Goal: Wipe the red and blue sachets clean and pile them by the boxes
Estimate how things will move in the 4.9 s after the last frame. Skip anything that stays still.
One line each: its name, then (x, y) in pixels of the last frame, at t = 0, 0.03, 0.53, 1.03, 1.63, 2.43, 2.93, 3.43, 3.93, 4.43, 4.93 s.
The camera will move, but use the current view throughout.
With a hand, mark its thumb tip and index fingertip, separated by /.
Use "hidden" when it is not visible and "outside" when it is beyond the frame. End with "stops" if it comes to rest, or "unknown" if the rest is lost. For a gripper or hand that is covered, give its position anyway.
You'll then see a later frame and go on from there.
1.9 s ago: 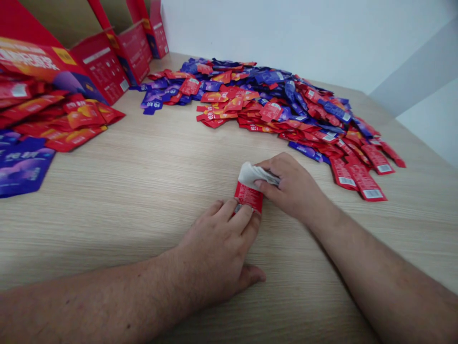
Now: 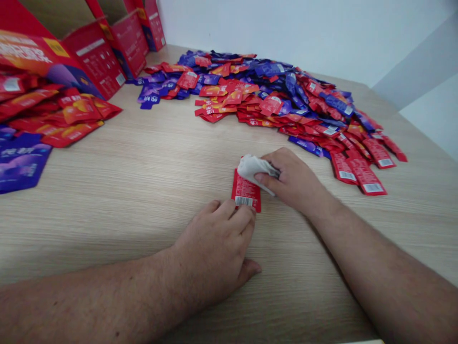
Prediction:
white folded cloth: (254, 170) (258, 164) (272, 158) (277, 160) (265, 160) (254, 160) (255, 177) (251, 173) (250, 182) (255, 180) (268, 164)
red sachet: (246, 189) (246, 187) (248, 185) (247, 182) (247, 184) (244, 181) (249, 201) (249, 200) (250, 203) (256, 202) (258, 205)
left hand: (259, 265)/(249, 224) (259, 264)/(249, 224) (247, 222)/(244, 192) (248, 217)/(243, 170) (252, 236)/(252, 203) (260, 251)/(255, 206) (261, 267)/(262, 219) (264, 282)/(263, 227) (262, 279)/(262, 226) (264, 273)/(268, 234) (243, 211)/(251, 190)
right hand: (256, 177)/(253, 169) (259, 172)/(256, 165) (268, 154)/(269, 146) (279, 154)/(274, 146) unknown

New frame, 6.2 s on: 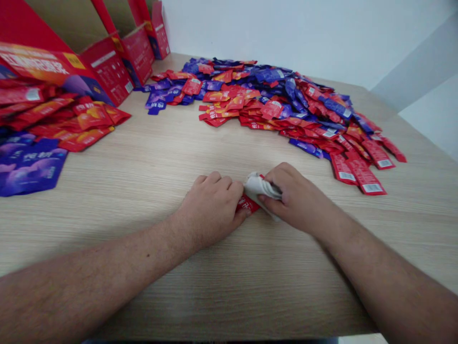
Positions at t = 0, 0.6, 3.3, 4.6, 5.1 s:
white folded cloth: (260, 188) (277, 169) (287, 163) (281, 163) (282, 163)
red sachet: (249, 202) (252, 190) outside hidden hidden
red sachet: (220, 114) (220, 114) hidden (216, 116) (218, 132)
left hand: (246, 209)/(235, 199) (244, 209)/(228, 192) outside (211, 127)/(204, 112) (207, 136)/(206, 124)
right hand: (266, 193)/(265, 188) (278, 169)/(281, 166) (285, 155)/(293, 160) (280, 161)/(282, 159) (281, 160)/(284, 158)

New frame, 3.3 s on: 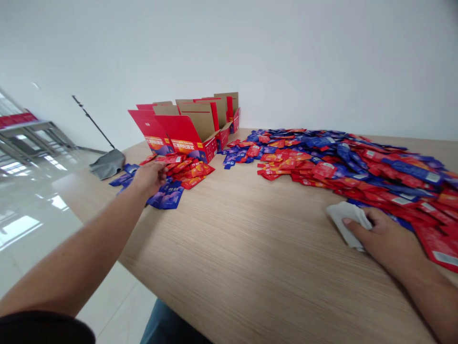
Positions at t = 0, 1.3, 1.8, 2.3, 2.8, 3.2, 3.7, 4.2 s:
white folded cloth: (348, 222) (341, 220) (343, 220) (342, 219) (343, 221) (303, 222) (305, 222) (294, 231)
red sachet: hidden (273, 170) (276, 184) (289, 265) (304, 233) (295, 238) (299, 236) (302, 224)
left hand: (171, 161)/(171, 163) (267, 177)/(261, 166) (265, 186)/(264, 177) (291, 238)/(301, 237) (280, 218)/(282, 215) (282, 228)/(285, 228) (284, 253)/(287, 252) (279, 254)/(285, 260)
right hand: (344, 213)/(355, 220) (339, 217)/(342, 215) (341, 216)/(344, 215) (340, 218)/(344, 217) (342, 218)/(347, 217) (307, 228)/(303, 217) (304, 229)/(305, 223) (303, 237)/(302, 236)

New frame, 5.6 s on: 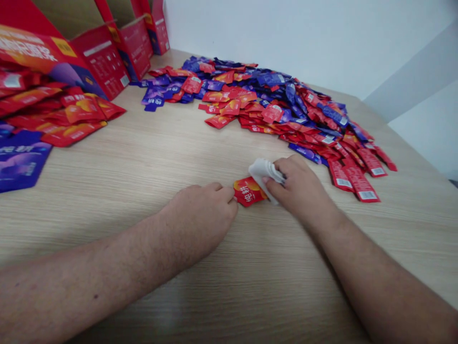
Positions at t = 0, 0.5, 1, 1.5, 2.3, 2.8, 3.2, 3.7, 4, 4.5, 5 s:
white folded cloth: (265, 176) (266, 176) (248, 182) (239, 188) (293, 175) (277, 169) (270, 176) (285, 175) (273, 183) (271, 186) (266, 187)
red sachet: (250, 191) (251, 192) (242, 198) (249, 195) (258, 190) (263, 203) (256, 214) (248, 199) stops
left hand: (226, 211)/(228, 213) (226, 211)/(229, 215) (225, 212)/(228, 215) (223, 212)/(226, 216) (229, 203)/(237, 197) (255, 262)/(273, 265) (238, 209)/(252, 193) (238, 210)/(235, 194) (239, 210)/(234, 195) (240, 211)/(231, 196) (236, 210)/(230, 199)
right hand: (269, 179)/(271, 178) (262, 181)/(263, 177) (253, 190)/(252, 187) (246, 196)/(243, 196) (285, 174)/(285, 171) (279, 166)/(278, 156) (276, 174)/(268, 166) (275, 173)/(277, 167) (271, 186)/(276, 185) (270, 187)/(276, 188) (269, 190)/(273, 188)

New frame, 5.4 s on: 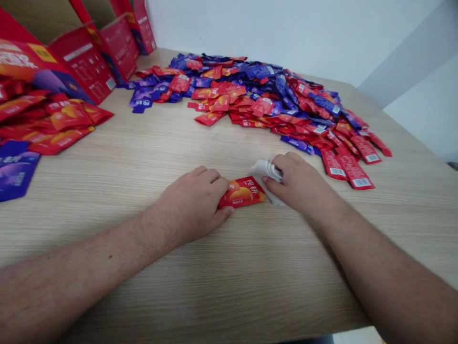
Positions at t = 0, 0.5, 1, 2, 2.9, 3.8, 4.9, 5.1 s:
white folded cloth: (266, 177) (268, 179) (274, 177) (276, 175) (253, 189) (258, 188) (266, 182) (267, 181)
red sachet: (240, 192) (240, 194) (240, 193) (245, 211) (244, 214) (244, 216) (230, 217) (236, 227)
left hand: (230, 207)/(221, 197) (230, 207)/(221, 196) (230, 208)/(221, 196) (244, 237)/(238, 206) (237, 237)/(230, 225) (237, 234)/(228, 225) (243, 251)/(239, 238) (217, 210)/(226, 207)
right hand: (267, 179)/(271, 178) (267, 180)/(272, 179) (270, 179)/(275, 178) (272, 178)/(281, 175) (255, 198)/(256, 194) (258, 202)/(259, 198) (264, 182)/(269, 180) (264, 181)/(270, 179)

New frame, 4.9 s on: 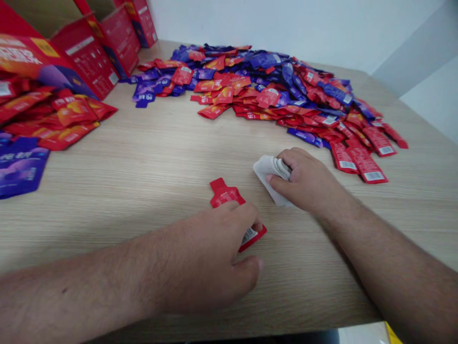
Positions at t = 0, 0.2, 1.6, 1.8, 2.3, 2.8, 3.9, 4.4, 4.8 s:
white folded cloth: (272, 176) (272, 174) (237, 186) (260, 174) (260, 172) (237, 186) (231, 189) (253, 174) (264, 167)
red sachet: (235, 210) (241, 220) hidden (246, 192) (246, 191) (235, 200) hidden (243, 193) (247, 188)
left hand: (248, 244)/(244, 232) (222, 203)/(230, 201) (216, 217)/(223, 222) (216, 216)/(223, 222) (216, 216)/(222, 223) (213, 215)/(220, 223) (213, 215)/(222, 219) (214, 216)/(221, 223) (215, 217)/(221, 223)
right hand: (269, 176)/(274, 173) (270, 175)/(275, 172) (246, 191)/(245, 190) (256, 181)/(258, 178) (257, 180)/(259, 177) (246, 192)/(246, 189) (240, 196)/(240, 195) (251, 183)/(253, 178) (256, 177)/(259, 173)

